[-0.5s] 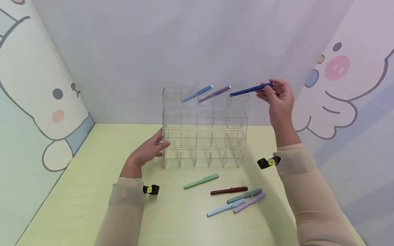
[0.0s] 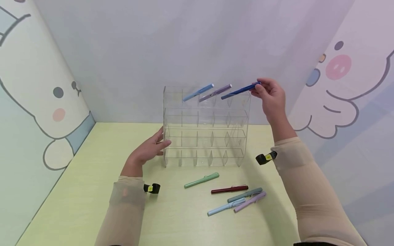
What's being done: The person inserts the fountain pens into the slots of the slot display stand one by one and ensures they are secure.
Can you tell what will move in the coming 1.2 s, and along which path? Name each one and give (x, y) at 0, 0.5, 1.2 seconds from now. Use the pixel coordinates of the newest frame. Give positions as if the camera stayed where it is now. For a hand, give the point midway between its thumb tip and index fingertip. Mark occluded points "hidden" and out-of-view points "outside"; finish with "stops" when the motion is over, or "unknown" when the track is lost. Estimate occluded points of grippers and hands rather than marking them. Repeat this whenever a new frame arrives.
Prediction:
right hand: (258, 81) (251, 84) unknown

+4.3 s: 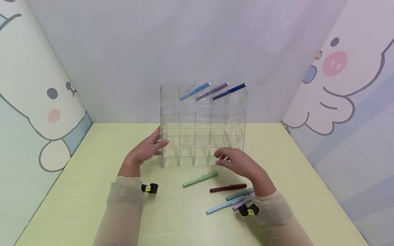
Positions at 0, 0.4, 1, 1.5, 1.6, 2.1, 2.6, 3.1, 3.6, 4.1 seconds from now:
light green fountain pen: (201, 179) (201, 179) (200, 179) (201, 178) (201, 178) (203, 174) (208, 168) (215, 163) (217, 153) (224, 137)
right hand: (215, 162) (210, 170) (209, 178) (214, 178) (213, 178) (211, 171) (213, 164) (216, 155) (225, 145) (239, 132)

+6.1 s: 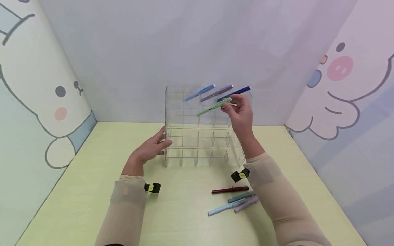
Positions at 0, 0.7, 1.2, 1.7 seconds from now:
light green fountain pen: (215, 107) (201, 114) stops
right hand: (227, 100) (213, 106) (211, 107) (225, 109)

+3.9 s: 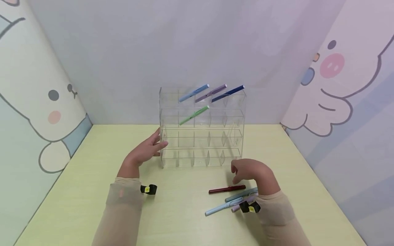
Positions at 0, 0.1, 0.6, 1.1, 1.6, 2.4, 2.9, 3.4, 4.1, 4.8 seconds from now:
dark red fountain pen: (227, 189) (227, 189) (226, 185) (225, 181) (224, 174) (225, 158) (229, 144) (237, 130) (239, 121) (228, 108)
right hand: (235, 181) (235, 183) (234, 184) (235, 184) (234, 176) (229, 153) (238, 137) (252, 124) (255, 118) (241, 101)

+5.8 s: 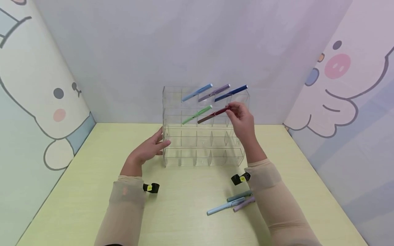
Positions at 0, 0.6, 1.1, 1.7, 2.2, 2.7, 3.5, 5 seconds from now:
gray-green fountain pen: (244, 194) (244, 194) (244, 194) (244, 194) (244, 194) (244, 194) (244, 194) (239, 188)
right hand: (228, 106) (229, 105) (242, 107) (264, 119) (263, 126) (248, 146) (251, 184) (252, 188)

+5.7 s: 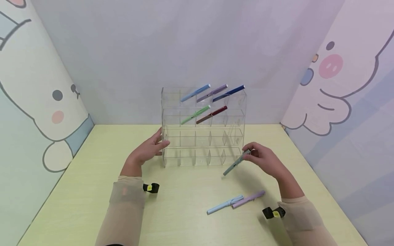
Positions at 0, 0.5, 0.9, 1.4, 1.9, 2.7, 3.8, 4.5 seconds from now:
gray-green fountain pen: (237, 163) (240, 140) (242, 120) (246, 104) (235, 111) (228, 115) stops
right hand: (245, 156) (250, 130) (256, 109) (260, 93) (249, 98) (241, 106) (258, 111) (271, 128)

